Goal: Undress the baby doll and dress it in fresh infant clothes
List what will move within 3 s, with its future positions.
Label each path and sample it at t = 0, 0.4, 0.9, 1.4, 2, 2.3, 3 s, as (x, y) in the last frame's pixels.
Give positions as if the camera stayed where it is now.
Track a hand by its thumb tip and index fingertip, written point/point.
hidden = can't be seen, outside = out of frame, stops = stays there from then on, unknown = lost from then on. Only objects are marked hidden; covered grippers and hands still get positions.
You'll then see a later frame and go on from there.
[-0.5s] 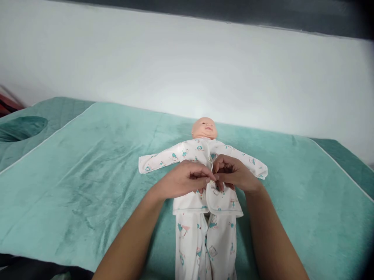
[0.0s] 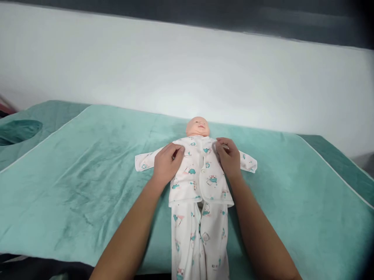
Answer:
white printed baby shirt: (199, 167) (201, 167) (201, 167) (200, 166) (207, 174) (208, 180) (207, 182)
left hand: (183, 150)/(185, 151) (156, 163)/(155, 154) (144, 165)/(142, 158) (136, 161)/(129, 153) (168, 201)/(166, 185) (175, 204)/(180, 197) (195, 205)/(199, 199)
right hand: (218, 145)/(217, 145) (243, 159)/(244, 156) (257, 154)/(257, 160) (254, 158)/(255, 156) (220, 209)/(222, 204) (235, 219)/(230, 220) (221, 204)/(214, 200)

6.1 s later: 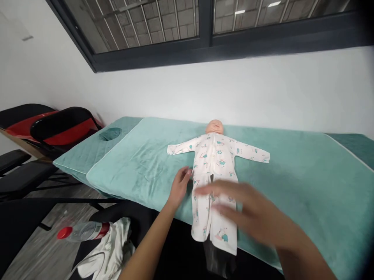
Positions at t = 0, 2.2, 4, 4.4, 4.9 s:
bundle of cream baby clothes: (109, 251) (136, 176) (278, 176) stops
left hand: (191, 172)/(191, 168) (135, 177)/(124, 171) (212, 130)/(218, 129) stops
right hand: (232, 181)/(227, 176) (235, 161)/(232, 155) (217, 130)/(219, 135) (219, 127)/(220, 133) (224, 124)/(225, 131)

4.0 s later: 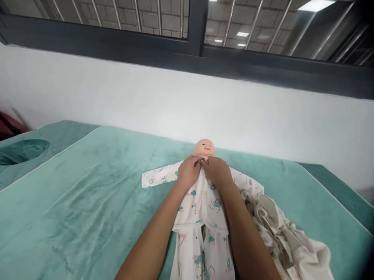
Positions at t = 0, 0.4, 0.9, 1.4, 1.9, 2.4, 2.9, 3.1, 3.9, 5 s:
white printed baby shirt: (203, 189) (202, 189) (204, 191) (205, 192) (205, 192) (206, 190) (208, 192) (209, 189) (209, 188) (207, 183)
left hand: (198, 162)/(205, 160) (199, 161)/(205, 158) (201, 163)/(208, 162) (203, 178)/(211, 174) (205, 176)/(210, 176) (205, 176)/(210, 176) (204, 180)/(208, 181) (204, 187)/(208, 189) (208, 196)/(210, 192) (204, 188)/(211, 188)
right hand: (204, 161)/(206, 167) (206, 158)/(207, 166) (214, 157)/(214, 165) (205, 178)/(212, 185) (210, 182)/(215, 188) (212, 176)/(211, 181) (215, 180)/(216, 186) (204, 196)/(215, 204) (213, 195)/(219, 206) (213, 193)/(213, 197)

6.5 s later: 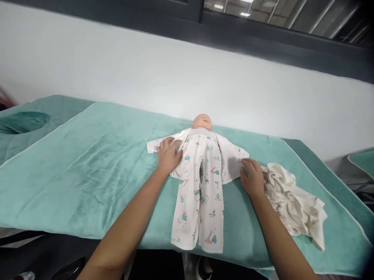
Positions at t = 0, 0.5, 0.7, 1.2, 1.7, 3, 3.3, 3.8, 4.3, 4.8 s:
baby doll: (202, 158) (202, 158) (199, 155) (202, 156) (205, 157) (210, 156) (210, 157) (208, 157) (205, 157) (200, 157)
white printed baby shirt: (228, 158) (219, 150) (219, 148) (176, 160) (178, 161) (183, 161) (181, 160) (178, 159) (227, 160) (225, 159)
left hand: (178, 151)/(180, 142) (186, 139)/(185, 133) (175, 136)/(176, 136) (179, 142)/(176, 131) (176, 142)/(176, 133) (173, 145)/(169, 142) (171, 141)/(167, 147) (159, 138)/(158, 140) (165, 144)/(166, 140) (221, 147)/(222, 140)
right hand: (242, 169)/(239, 164) (219, 152)/(216, 147) (187, 141)/(184, 139) (182, 143)/(175, 134) (181, 143)/(182, 139) (191, 138)/(186, 132) (189, 138)/(184, 131) (193, 137)/(189, 131) (239, 153)/(240, 149) (233, 154)/(234, 157)

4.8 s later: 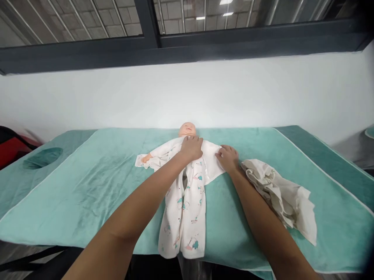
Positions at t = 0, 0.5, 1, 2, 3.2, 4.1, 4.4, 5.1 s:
baby doll: (186, 163) (184, 162) (183, 162) (176, 165) (181, 165) stops
white printed baby shirt: (210, 160) (211, 160) (212, 159) (211, 163) (204, 167) stops
white printed baby pants: (184, 199) (184, 199) (184, 199) (184, 199) (184, 199) (175, 203) (175, 206) (176, 209)
left hand: (200, 150)/(202, 143) (199, 150)/(198, 143) (199, 151)/(198, 144) (201, 149)/(203, 149) (158, 159)/(159, 155) (161, 174)/(160, 164) (158, 172)/(158, 173) (163, 182)/(160, 184)
right hand: (217, 154)/(219, 156) (213, 151)/(217, 152) (224, 149)/(225, 153) (223, 149)/(226, 153) (196, 167)/(195, 158) (186, 159)/(189, 157) (187, 159)/(189, 155) (188, 161)/(191, 160)

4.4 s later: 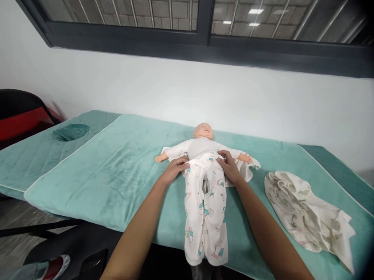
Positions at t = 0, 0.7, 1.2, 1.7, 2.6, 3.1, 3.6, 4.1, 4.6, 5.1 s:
white printed baby pants: (206, 203) (203, 205) (203, 207) (204, 212) (207, 226) outside outside (207, 214) (168, 198) (164, 192)
left hand: (191, 166)/(188, 167) (194, 177)/(189, 178) (193, 175)/(189, 176) (191, 199)/(190, 178) (202, 264)/(206, 216) outside (251, 230)/(217, 209) (223, 200)/(213, 168) (183, 185)/(180, 177) (198, 173)/(208, 177)
right hand: (218, 159)/(219, 155) (219, 160)/(222, 161) (222, 169)/(228, 175) (219, 204)/(222, 192) (219, 255)/(220, 216) outside unknown

